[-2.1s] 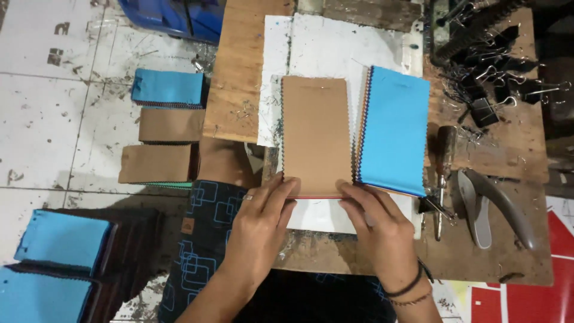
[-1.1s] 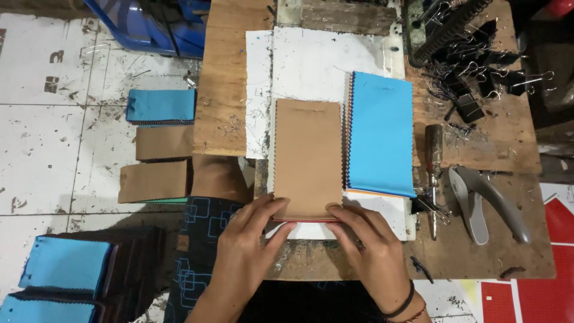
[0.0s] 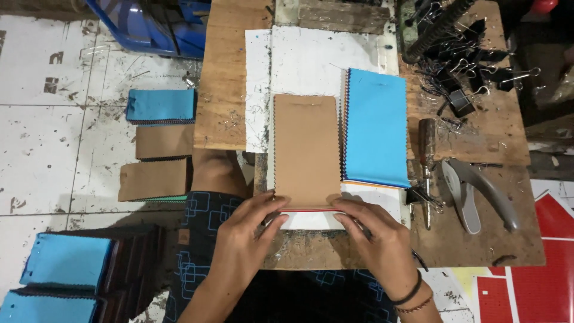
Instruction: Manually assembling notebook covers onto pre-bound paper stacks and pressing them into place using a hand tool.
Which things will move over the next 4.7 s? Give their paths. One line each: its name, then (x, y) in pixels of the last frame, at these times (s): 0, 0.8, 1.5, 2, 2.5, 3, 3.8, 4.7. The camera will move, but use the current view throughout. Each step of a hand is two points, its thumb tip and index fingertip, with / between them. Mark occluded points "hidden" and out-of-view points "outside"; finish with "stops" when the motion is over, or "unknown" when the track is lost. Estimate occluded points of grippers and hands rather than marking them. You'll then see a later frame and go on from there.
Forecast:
brown-topped fabric swatch stack: (307, 153) (308, 162) (287, 186) (279, 183) (270, 179) (301, 173) (297, 153) (295, 147)
grey plier-style staple remover: (471, 193) (471, 193) (470, 181) (447, 182) (419, 160) (323, 128) (331, 161) (330, 165)
left hand: (283, 220)/(286, 198) (294, 230)/(296, 211) (261, 245)/(273, 236) unknown
right hand: (337, 223)/(336, 200) (348, 217)/(342, 195) (468, 165)/(476, 148) (454, 179)/(460, 162) (429, 158)/(436, 131) (321, 125)/(323, 100) (322, 142)/(317, 116) (318, 142)/(318, 120)

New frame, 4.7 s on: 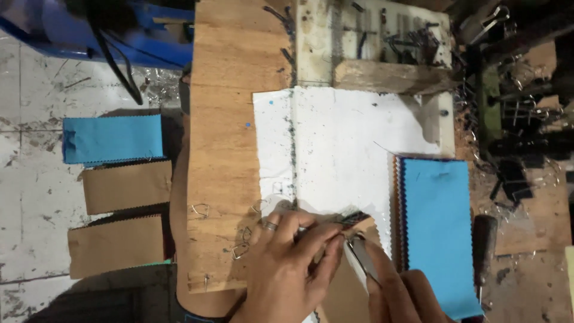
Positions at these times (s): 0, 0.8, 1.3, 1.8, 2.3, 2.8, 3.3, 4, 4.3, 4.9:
brown-topped fabric swatch stack: (345, 292) (345, 308) (357, 313) (346, 300) (368, 295) (371, 303) stops
blue-topped fabric swatch stack: (438, 235) (438, 235) (438, 235) (438, 235) (438, 235) (419, 230) (421, 227) (434, 260) (439, 265) (475, 299)
grey plier-style staple remover: (366, 263) (357, 261) (421, 299) (529, 308) (542, 302) stops
left hand: (338, 241)/(337, 227) (337, 244)/(334, 234) (340, 248)/(334, 236) (321, 307)/(288, 261) (359, 282)/(338, 237) outside/(414, 293) outside/(423, 294) outside/(411, 300) outside/(417, 295) outside/(447, 304)
right hand: (376, 282)/(371, 243) (365, 286)/(364, 244) outside/(455, 263) outside/(560, 280) (506, 297)/(496, 270) (471, 296)/(462, 264) (469, 294)/(459, 261) (494, 322)/(475, 282) outside/(482, 283) outside/(513, 304)

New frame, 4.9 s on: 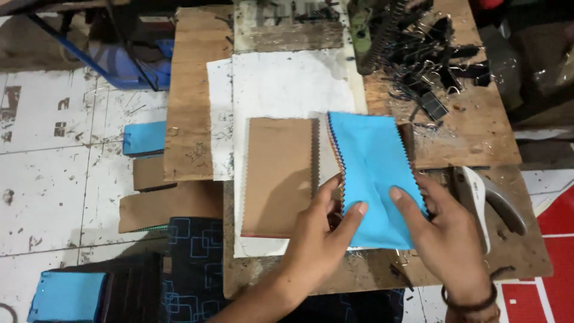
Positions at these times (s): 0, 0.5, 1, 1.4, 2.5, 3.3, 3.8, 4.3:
blue-topped fabric swatch stack: (377, 181) (286, 170) (286, 174) (283, 172) (288, 171) (282, 173) stops
left hand: (361, 206)/(339, 175) (252, 200)/(250, 167) (246, 197)/(247, 186) (246, 191)/(246, 198) (254, 114)/(256, 121) (245, 132)/(234, 112) (256, 138)/(239, 109) (255, 140)/(235, 107)
right hand: (396, 190)/(405, 178) (298, 193)/(320, 177) (301, 199)/(317, 189) (301, 200)/(314, 201) (303, 204)/(314, 208) (310, 128)/(316, 114) (308, 138)/(320, 115) (309, 131)/(319, 114)

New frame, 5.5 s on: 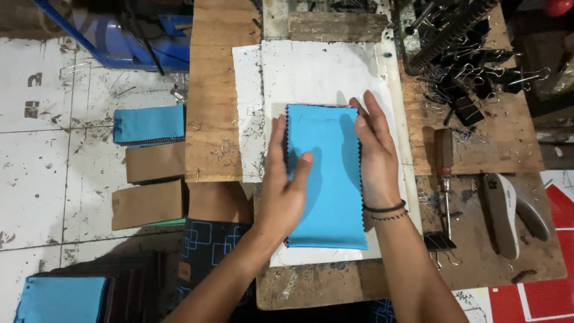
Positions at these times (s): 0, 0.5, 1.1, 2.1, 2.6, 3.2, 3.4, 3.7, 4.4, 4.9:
black binder clip: (439, 242) (439, 242) (439, 242) (439, 242) (439, 242) (439, 242) (439, 242) (439, 242) (355, 293) (319, 284)
left hand: (308, 155)/(280, 118) (296, 211)/(290, 155) (290, 266)/(289, 256) (300, 261)/(305, 243) (294, 261)/(290, 238) (290, 253)/(292, 244) (285, 236)/(306, 239) (297, 229)/(310, 243) (320, 261)/(273, 231) (322, 281)/(284, 231)
right hand: (363, 123)/(370, 99) (406, 182)/(379, 143) (326, 263)/(327, 233) (335, 218)/(331, 196) (317, 263)/(315, 232) (323, 242)/(321, 218) (322, 244)/(322, 218) (346, 257)/(352, 232) (378, 300)/(363, 296) (335, 294)/(316, 309)

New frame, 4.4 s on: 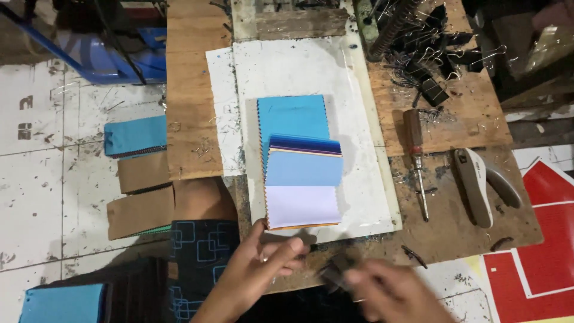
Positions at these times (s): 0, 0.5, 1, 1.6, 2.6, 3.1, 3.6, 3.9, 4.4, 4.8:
black binder clip: (335, 272) (298, 265) (284, 259) (277, 251) (301, 231) (300, 239) (300, 239) (303, 241) (297, 238) (277, 225)
left hand: (295, 241)/(255, 222) (300, 260)/(265, 221) (277, 219)/(267, 247) (280, 220)/(269, 243) (279, 222)/(263, 249) (288, 195)/(257, 148) (262, 204)/(263, 182) (278, 221)/(252, 183) (286, 218)/(250, 180) (252, 210)/(238, 183)
right hand: (356, 276)/(344, 275) (312, 272)/(300, 290) (298, 270)/(289, 295) (292, 261)/(287, 287) (313, 237)/(291, 257) (357, 195)/(359, 173) (367, 197)/(354, 180) (339, 214)/(336, 191) (327, 220)/(340, 209) (360, 166)/(362, 155)

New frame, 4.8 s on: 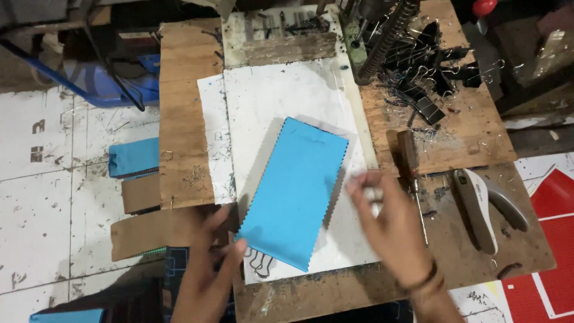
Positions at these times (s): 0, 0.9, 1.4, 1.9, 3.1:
blue-topped fabric swatch stack: (292, 193) (303, 184) (308, 184) (305, 170) (311, 78)
left hand: (238, 241)/(227, 211) (253, 229)/(253, 217) (267, 210)/(270, 207) (246, 181)/(223, 174) (266, 70)/(261, 82)
right hand: (349, 192)/(351, 180) (347, 143)/(348, 143) (357, 152)/(357, 150) (361, 151)/(364, 144) (371, 67)/(363, 71)

